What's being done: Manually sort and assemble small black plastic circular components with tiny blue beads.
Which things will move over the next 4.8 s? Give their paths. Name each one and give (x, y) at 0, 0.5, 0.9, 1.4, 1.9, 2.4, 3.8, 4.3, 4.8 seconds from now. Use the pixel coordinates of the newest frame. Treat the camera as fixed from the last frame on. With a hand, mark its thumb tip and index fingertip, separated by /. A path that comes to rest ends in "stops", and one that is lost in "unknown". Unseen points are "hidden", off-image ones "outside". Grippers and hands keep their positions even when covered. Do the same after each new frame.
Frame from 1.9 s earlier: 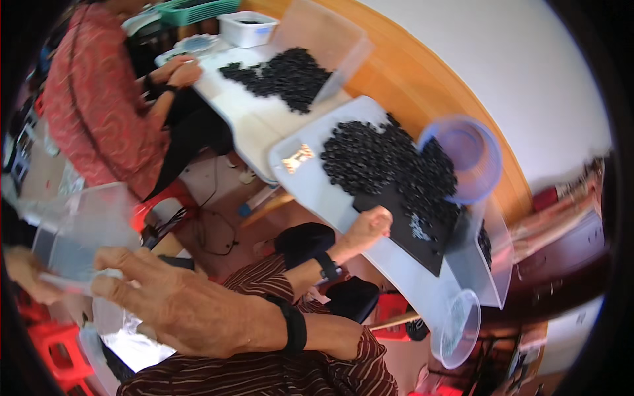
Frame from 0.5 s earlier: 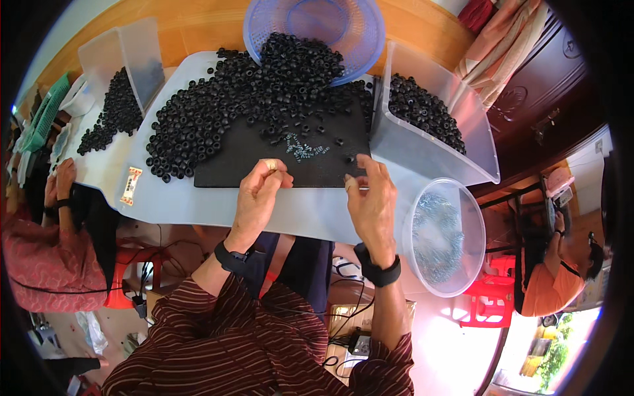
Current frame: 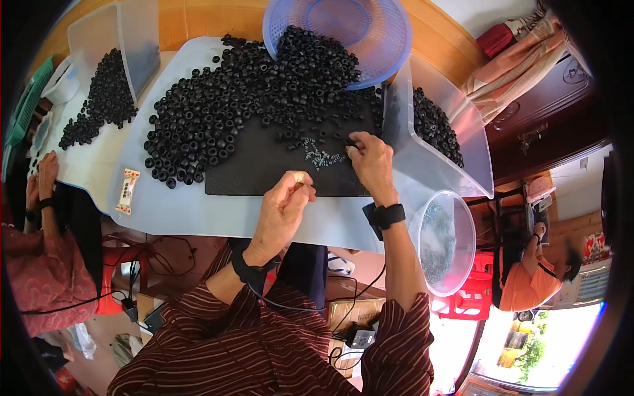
black plastic ring: (351, 143) (358, 159) (327, 181) (326, 189) (319, 187) (315, 181) (303, 185) (301, 185) (314, 188)
small black plastic cap: hidden hidden hidden hidden hidden hidden (290, 148) (302, 150) (323, 186)
left hand: (306, 188)/(311, 186) (306, 188)/(311, 186) (310, 182)/(317, 180) (316, 184)/(326, 186) (314, 190)/(324, 187) (311, 184)/(317, 179) (303, 193)/(308, 188) (300, 192)/(306, 186) (315, 196)/(318, 187)
right hand: (351, 149)/(354, 137) (358, 164)/(359, 155) (330, 186)/(334, 166) (332, 189)/(328, 179) (343, 181)/(340, 173) (350, 165)/(348, 159) (298, 150)/(290, 142) (306, 156)/(301, 144) (331, 185)/(326, 177)

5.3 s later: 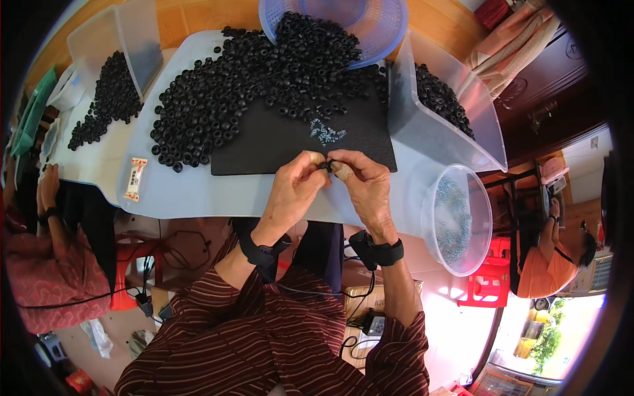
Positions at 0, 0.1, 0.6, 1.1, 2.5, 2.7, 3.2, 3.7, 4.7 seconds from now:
black plastic ring: (324, 165) (322, 165) (320, 163) (326, 168) (328, 167) (337, 167) (331, 168) (326, 166) (321, 177)
small black plastic cap: (330, 164) (328, 164) (325, 162) (329, 169) (330, 168) (339, 168) (334, 169) (328, 166) (322, 178)
left hand: (322, 173)/(326, 166) (321, 172)/(326, 165) (317, 166)/(327, 161) (319, 169)/(326, 171) (320, 171)/(328, 168) (328, 172)/(339, 171) (323, 171)/(331, 173) (318, 169)/(327, 164) (317, 169)/(321, 166)
right hand: (335, 166)/(331, 154) (333, 165)/(329, 152) (329, 174)/(325, 151) (325, 181)/(328, 155) (327, 180)/(332, 156) (336, 179)/(340, 159) (332, 178)/(336, 160) (335, 176)/(335, 160) (316, 188)/(326, 179)

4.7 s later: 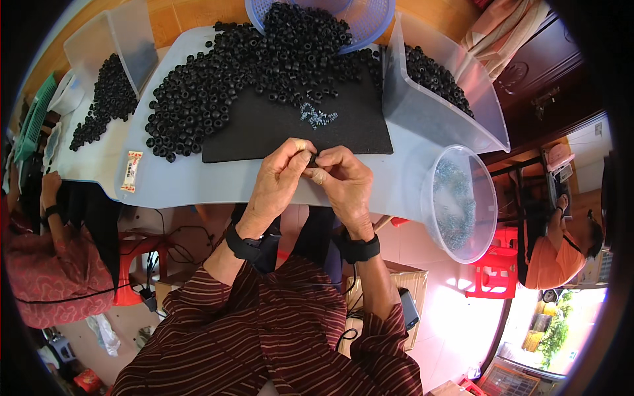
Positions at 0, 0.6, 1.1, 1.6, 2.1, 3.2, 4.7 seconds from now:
left hand: (308, 153)/(313, 150) (312, 153)/(307, 133) (314, 150)/(316, 167) (316, 156)/(312, 172) (308, 150)/(317, 161) (313, 156)/(326, 165) (309, 156)/(320, 166)
right hand: (309, 172)/(318, 163) (304, 177)/(307, 148) (310, 176)/(314, 149) stops

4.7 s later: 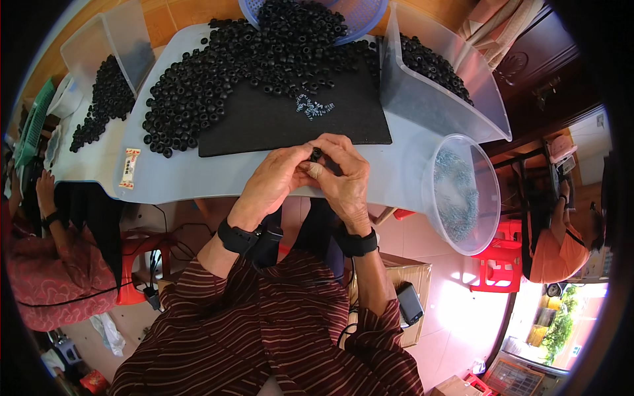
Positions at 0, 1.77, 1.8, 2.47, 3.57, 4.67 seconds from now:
black plastic ring: (315, 154) (328, 151) (328, 150) (332, 146) (323, 150) (321, 153)
small black plastic cap: (316, 154) (329, 151) (329, 150) (333, 146) (324, 150) (340, 151)
left hand: (307, 147)/(318, 157) (339, 163)/(336, 133) (339, 164)/(336, 135) (313, 142)/(320, 137) (316, 139)/(319, 155) (313, 151)/(326, 150)
right hand: (307, 168)/(312, 145) (326, 159)/(322, 141) (325, 160)/(321, 143) (323, 158)/(328, 139) (314, 165)/(318, 140) (341, 152)/(338, 142)

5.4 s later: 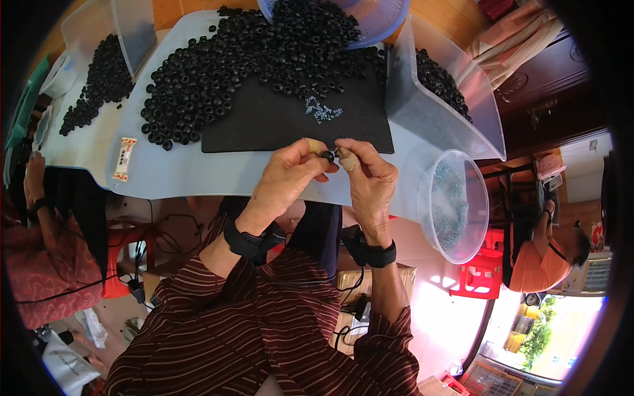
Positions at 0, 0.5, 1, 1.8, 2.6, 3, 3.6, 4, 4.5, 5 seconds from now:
black plastic ring: (327, 155) (327, 156) (325, 155) (332, 159) (337, 161) (340, 159) (337, 159) (337, 156) (340, 159) (344, 162)
left hand: (325, 160)/(331, 153) (325, 160)/(332, 154) (325, 161)/(331, 155) (325, 163)/(331, 162) (332, 164)/(335, 172) (333, 159)/(340, 164) (332, 152)/(338, 162) (333, 150)/(339, 162) (335, 159)/(332, 174) (338, 162)/(336, 174)
right hand: (340, 154)/(340, 141) (336, 155)/(335, 143) (334, 155)/(335, 142) (327, 171)/(334, 146) (334, 171)/(340, 148) (337, 169)/(345, 147) (331, 171)/(338, 148) (327, 170)/(336, 147) (336, 170)/(343, 147) (340, 171)/(347, 152)

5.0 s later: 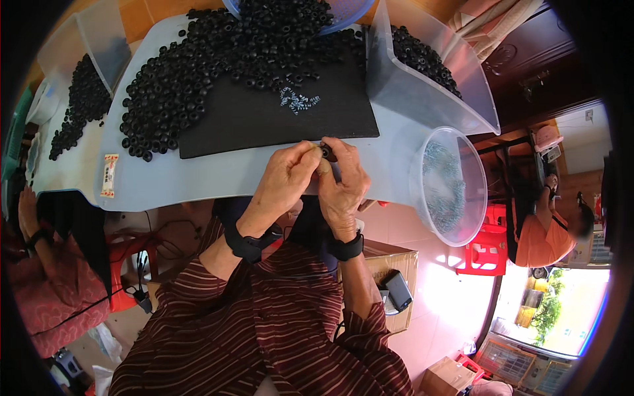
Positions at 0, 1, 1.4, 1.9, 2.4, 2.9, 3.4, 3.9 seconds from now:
black plastic ring: (326, 151) (317, 148) (315, 162) (331, 151) (331, 147) (334, 140) (327, 150) (324, 152)
small black plastic cap: (328, 151) (319, 148) (316, 162) (332, 151) (332, 147) (335, 140) (328, 150) (325, 152)
left hand: (319, 152)/(319, 164) (310, 144)/(319, 144) (312, 155)/(312, 130) (319, 150)/(308, 127) (354, 160)/(338, 132) (343, 144)/(338, 135) (322, 140)/(324, 158) (319, 141)/(322, 160)
right hand: (323, 161)/(329, 141) (320, 158)/(325, 144) (314, 169)/(318, 148) (324, 162)/(323, 142) (332, 157)/(329, 139) (331, 152)/(332, 135) (318, 162)/(326, 139) (317, 163)/(319, 142)

